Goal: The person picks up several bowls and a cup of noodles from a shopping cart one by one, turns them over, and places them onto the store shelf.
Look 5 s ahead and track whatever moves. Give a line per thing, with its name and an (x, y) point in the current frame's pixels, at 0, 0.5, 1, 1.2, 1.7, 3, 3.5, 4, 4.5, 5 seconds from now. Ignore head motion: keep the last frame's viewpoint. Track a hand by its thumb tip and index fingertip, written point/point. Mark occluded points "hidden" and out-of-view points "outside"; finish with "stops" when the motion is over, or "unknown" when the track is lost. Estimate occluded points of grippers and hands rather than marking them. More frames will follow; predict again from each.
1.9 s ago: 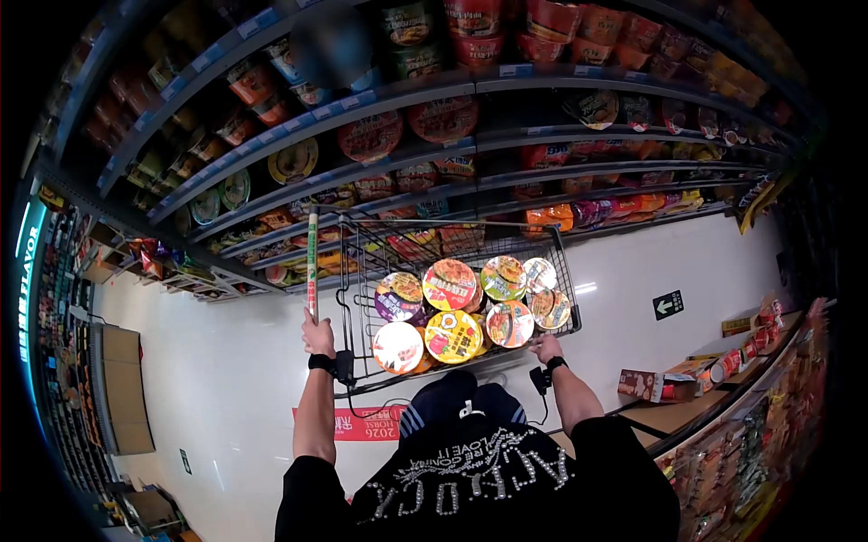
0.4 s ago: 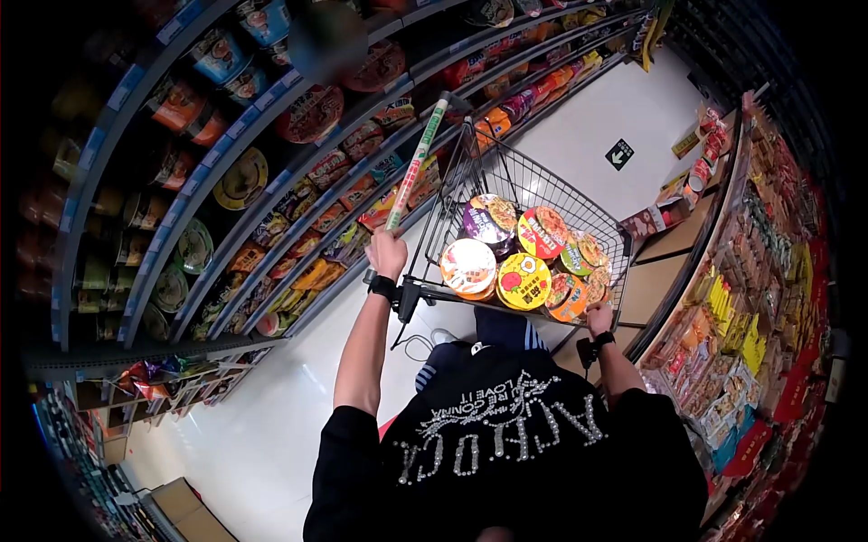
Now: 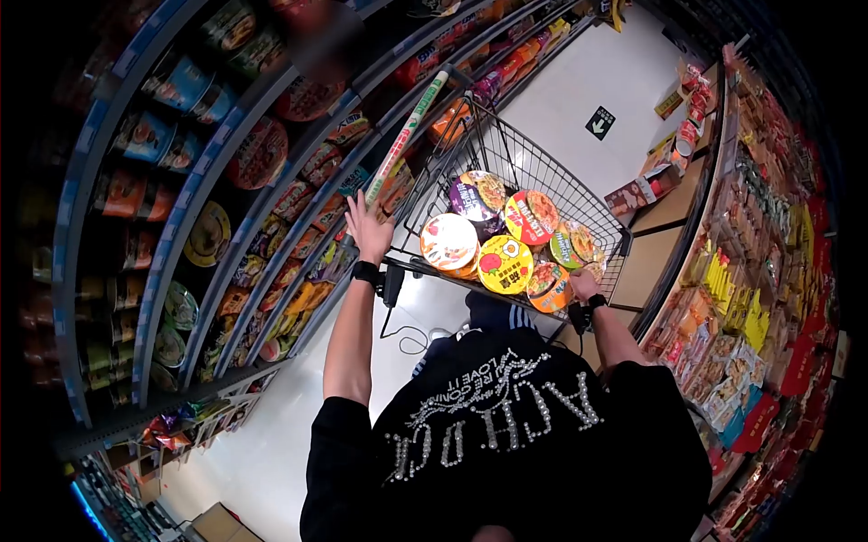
wire shopping cart: (505, 217) (530, 145) stops
orange noodle bowl: (549, 287) (545, 253) (538, 215) (545, 201) (507, 205) (402, 249) (403, 248) (366, 176) hidden hidden
left hand: (389, 216)/(379, 197) (488, 238)/(492, 234) (521, 216)/(521, 195) (534, 206)/(526, 182) (485, 191)/(479, 184) (374, 274)/(370, 251) (375, 273)/(372, 249) (355, 187)/(338, 177) unknown
right hand: (572, 275)/(572, 272) (556, 246)/(558, 229) (560, 216)/(557, 199) (572, 214)/(563, 189) (539, 197)/(528, 185) (418, 243)/(407, 210) (418, 237)/(410, 207) (377, 184)/(390, 122) unknown

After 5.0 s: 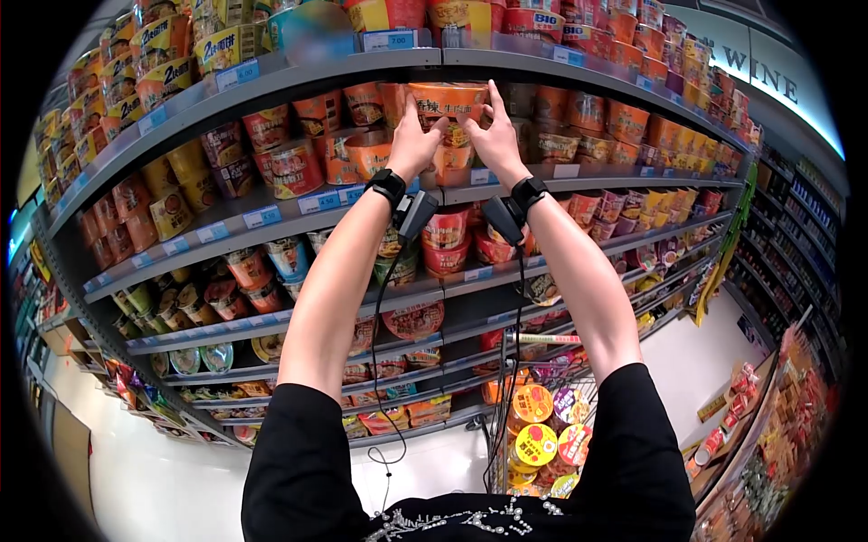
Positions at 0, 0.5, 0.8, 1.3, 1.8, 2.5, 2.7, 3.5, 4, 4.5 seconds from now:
orange noodle bowl: hidden hidden hidden (529, 495) (529, 495) (526, 496) (525, 499) (536, 505) (476, 517) (441, 507)
left hand: (443, 116)/(413, 89) (437, 138)/(430, 122) (434, 150)/(431, 138) (489, 421)/(492, 417) (508, 475)/(511, 474) (517, 497)/(513, 496) (520, 495)/(511, 496) (538, 487)/(548, 484) (467, 499)/(464, 489) (427, 509)/(422, 486)
right hand: (462, 114)/(496, 78) (457, 116)/(490, 83) (464, 134)/(490, 105) (522, 425)/(518, 423) (528, 518)/(529, 515) (536, 501)/(535, 502) (532, 507)/(533, 505) (535, 523)/(542, 507) (507, 514)/(507, 503) (481, 496)/(472, 489)

